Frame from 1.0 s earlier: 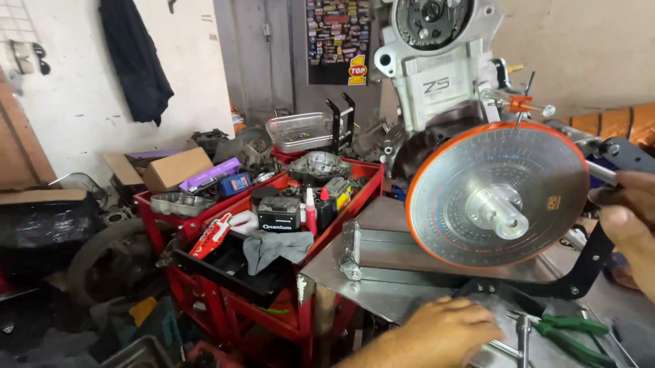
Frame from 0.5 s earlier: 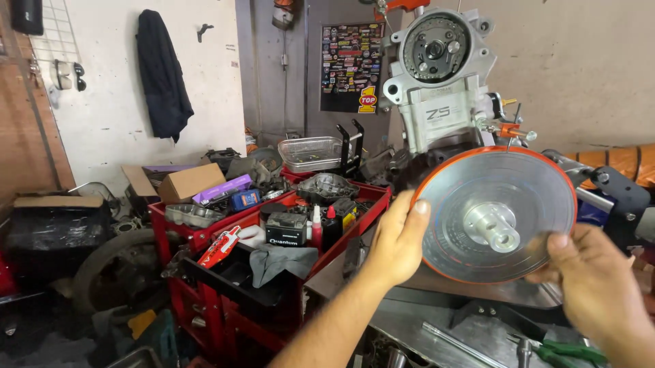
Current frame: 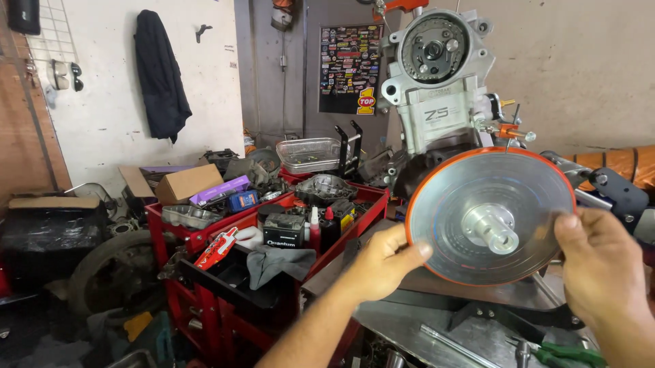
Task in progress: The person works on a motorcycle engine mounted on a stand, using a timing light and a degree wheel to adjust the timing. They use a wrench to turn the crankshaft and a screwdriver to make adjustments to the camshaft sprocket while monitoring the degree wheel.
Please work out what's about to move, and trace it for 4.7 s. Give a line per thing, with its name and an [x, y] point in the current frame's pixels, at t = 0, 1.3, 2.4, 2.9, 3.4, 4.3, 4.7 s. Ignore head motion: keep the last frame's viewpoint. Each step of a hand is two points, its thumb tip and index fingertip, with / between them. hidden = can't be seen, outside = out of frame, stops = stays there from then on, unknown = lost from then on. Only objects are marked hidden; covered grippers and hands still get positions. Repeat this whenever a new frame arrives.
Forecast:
silver degree wheel with orange rim: [490, 216] [492, 220] [491, 218] [491, 219] [489, 219] [474, 219] [474, 220]
left hand: [427, 239]/[434, 230] [446, 166]/[431, 196] [444, 167]/[428, 196] [444, 167]/[428, 196] [443, 168]/[430, 195] [438, 167]/[440, 192] [439, 168]/[440, 193]
right hand: [562, 218]/[557, 227] [573, 202]/[553, 208] [571, 198]/[550, 194] [571, 200]/[550, 194] [569, 203]/[555, 194] stops

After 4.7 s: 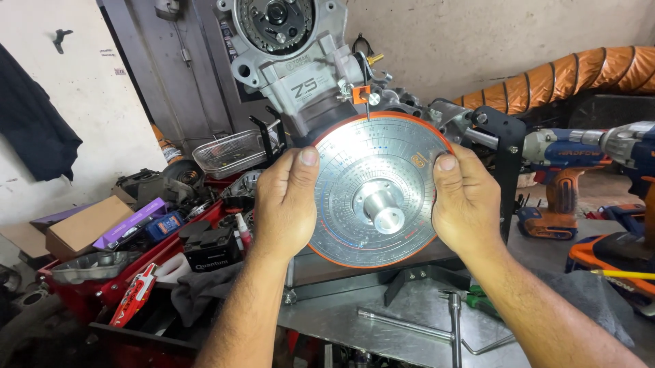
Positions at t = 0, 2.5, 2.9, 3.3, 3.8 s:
silver degree wheel with orange rim: [375, 191] [423, 196] [407, 193] [389, 200] [391, 204]
left hand: [307, 153]/[319, 179] [316, 163]/[316, 168] [324, 159]/[335, 179] [323, 167]/[337, 184] [319, 173]/[336, 188]
right hand: [447, 156]/[433, 146] [471, 209]/[470, 195] [491, 171]/[501, 157] [462, 167]/[447, 158] [464, 171]/[452, 163]

